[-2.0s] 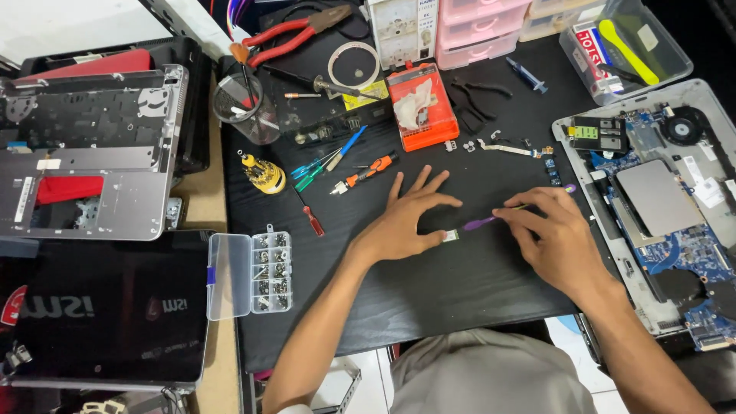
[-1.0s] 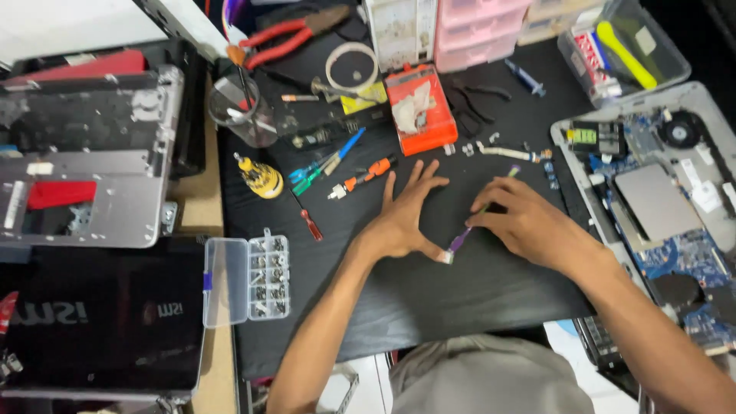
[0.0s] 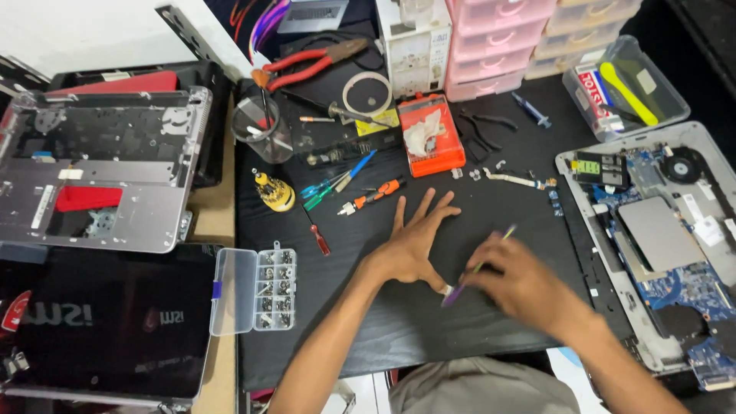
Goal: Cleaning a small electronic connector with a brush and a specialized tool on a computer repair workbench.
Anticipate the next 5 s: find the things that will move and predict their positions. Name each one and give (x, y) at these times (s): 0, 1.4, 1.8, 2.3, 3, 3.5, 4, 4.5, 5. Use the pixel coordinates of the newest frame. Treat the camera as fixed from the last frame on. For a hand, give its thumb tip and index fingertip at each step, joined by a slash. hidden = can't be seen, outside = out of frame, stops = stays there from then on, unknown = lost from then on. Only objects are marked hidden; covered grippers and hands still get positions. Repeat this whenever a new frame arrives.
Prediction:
purple and green toothbrush: (478, 266) (489, 252) (472, 277) (469, 275) (492, 249) (483, 259) (478, 263) (482, 256) (487, 247)
small green and white circuit card: (446, 290) (446, 290) (446, 290) (445, 291) (446, 290) (446, 288) (446, 270) (443, 284) (445, 279)
left hand: (446, 292)/(459, 211) (446, 293)/(459, 212) (446, 292)/(459, 210) (448, 295)/(459, 211) (444, 293)/(458, 213) (447, 292)/(459, 213) (444, 275)/(455, 210) (443, 286)/(457, 208) (443, 283)/(455, 210)
right hand: (476, 281)/(468, 280) (485, 268)/(476, 269) (470, 294)/(461, 293) (464, 290)/(455, 291) (488, 263)/(479, 263) (482, 275)/(473, 275) (471, 278)/(465, 278) (474, 272)/(468, 274) (481, 264)/(473, 262)

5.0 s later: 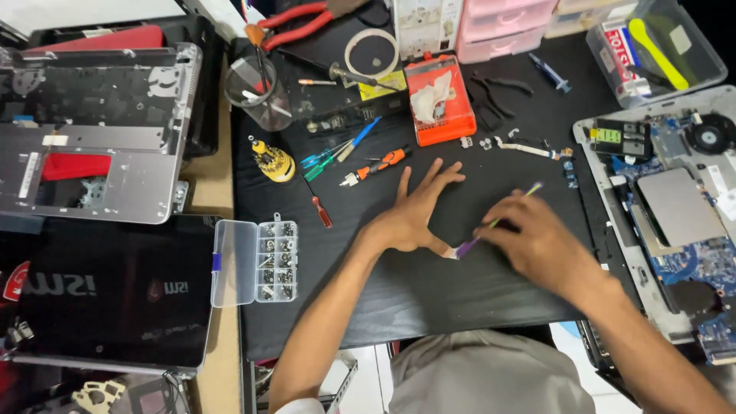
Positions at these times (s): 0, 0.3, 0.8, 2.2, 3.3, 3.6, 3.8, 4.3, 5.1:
purple and green toothbrush: (497, 221) (486, 234) (480, 234) (521, 207) (514, 221) (506, 221) (500, 225) (514, 238) (539, 219)
small green and white circuit card: (451, 253) (451, 256) (452, 256) (455, 246) (453, 246) (452, 245) (455, 244) (461, 238) (460, 234)
left hand: (449, 258)/(464, 181) (448, 259)/(463, 182) (452, 258)/(464, 182) (458, 250)/(465, 246) (459, 244)/(458, 239) (460, 244)/(458, 238) (457, 239)/(455, 237) (465, 241)/(454, 238) (465, 236)/(444, 240)
right hand: (489, 238)/(481, 237) (482, 254)/(472, 252) (478, 250)/(469, 252) (520, 224)/(502, 212) (509, 230)/(496, 232) (502, 232)/(489, 233) (494, 236)/(483, 238) (511, 251)/(494, 243) (541, 235)/(517, 221)

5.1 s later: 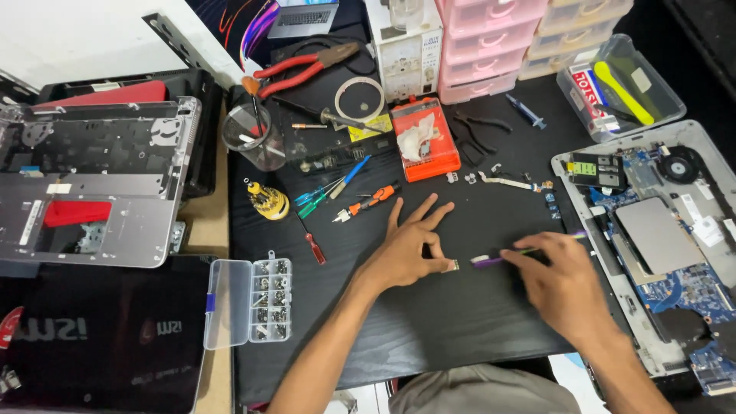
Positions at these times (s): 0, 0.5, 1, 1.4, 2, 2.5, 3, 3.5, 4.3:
purple and green toothbrush: (527, 250) (530, 258) (506, 250) (503, 233) (516, 239) (496, 240) (505, 238) (477, 253) (489, 251)
small green and white circuit card: (451, 266) (449, 269) (452, 263) (451, 261) (448, 250) (450, 254) (442, 261) (440, 267) (444, 272)
left hand: (455, 268)/(435, 272) (445, 275)/(446, 269) (446, 262)/(450, 261) (448, 261)/(448, 263) (446, 265)/(442, 243) (448, 261)/(456, 250) (449, 258)/(452, 257) (449, 261)/(447, 258) (447, 265)/(438, 264)
right hand: (530, 266)/(506, 252) (524, 272)/(510, 258) (501, 257)/(488, 257) (508, 246)/(481, 238) (512, 255)/(497, 243) (490, 250)/(479, 250) (499, 248)/(487, 245) (474, 263)/(461, 266) (487, 259)/(475, 262)

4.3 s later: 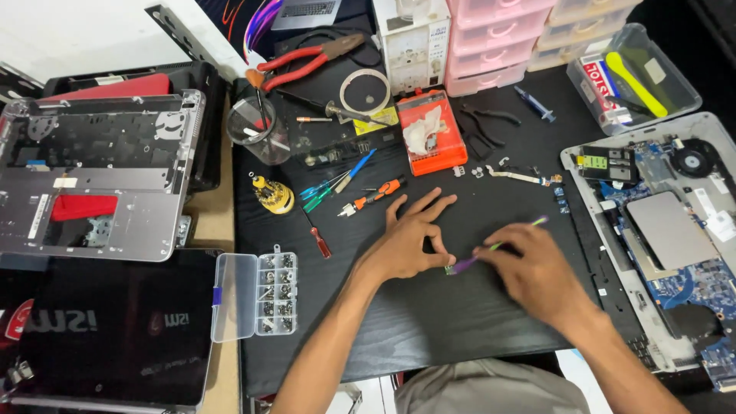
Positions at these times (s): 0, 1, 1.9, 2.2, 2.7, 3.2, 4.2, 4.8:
purple and green toothbrush: (496, 246) (500, 248) (510, 241) (495, 250) (493, 252) (490, 254) (496, 246) (497, 254)
right hand: (493, 255)/(481, 257) (495, 259)/(482, 260) (507, 246)/(492, 249) (486, 261)/(479, 263) (487, 262)/(476, 265) (484, 264)/(473, 267) (491, 259)/(480, 260) (490, 266)/(480, 268)

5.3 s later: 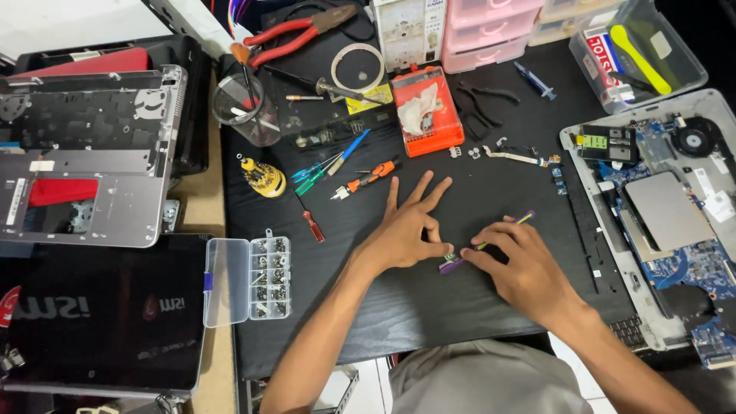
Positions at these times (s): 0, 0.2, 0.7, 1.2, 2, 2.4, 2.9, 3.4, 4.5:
purple and green toothbrush: (486, 243) (491, 238) (489, 238) (494, 232) (502, 218) (498, 225) (504, 218) (503, 221) (492, 233)
left hand: (451, 250)/(439, 253) (451, 247)/(440, 251) (452, 248)/(454, 231) (452, 249)/(440, 252) stops
right hand: (481, 253)/(468, 256) (485, 253)/(473, 253) (484, 250)/(474, 254) (487, 246)/(477, 249) (496, 229)/(484, 231) (493, 239)/(483, 239) (498, 230)/(488, 232) (499, 233)/(486, 235) (488, 244)/(478, 246)

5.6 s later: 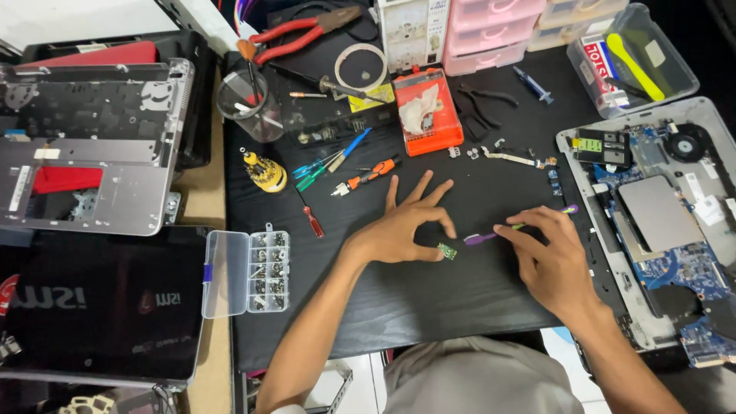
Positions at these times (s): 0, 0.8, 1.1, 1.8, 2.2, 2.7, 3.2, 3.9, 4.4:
purple and green toothbrush: (520, 225) (490, 236) (474, 231) (480, 219) (463, 257) (533, 274) (631, 291) (647, 282) (554, 265)
small green and white circuit card: (447, 251) (431, 248) (432, 248) (432, 250) (431, 249) (440, 247) (557, 204) stops
left hand: (441, 259)/(448, 239) (446, 246)/(440, 239) (437, 244)/(429, 236) (439, 244)/(430, 237) (436, 245)/(431, 238) (441, 252)/(433, 248) (550, 203)/(549, 209) (530, 229)/(533, 226) (461, 244)/(463, 243)
right hand: (515, 233)/(499, 231) (485, 242)/(470, 241) (467, 238)/(454, 236) (474, 230)/(461, 232) (458, 267)/(447, 272) (534, 284)/(517, 279) (631, 299)/(613, 287) (638, 295)/(624, 265) (566, 283)/(549, 252)

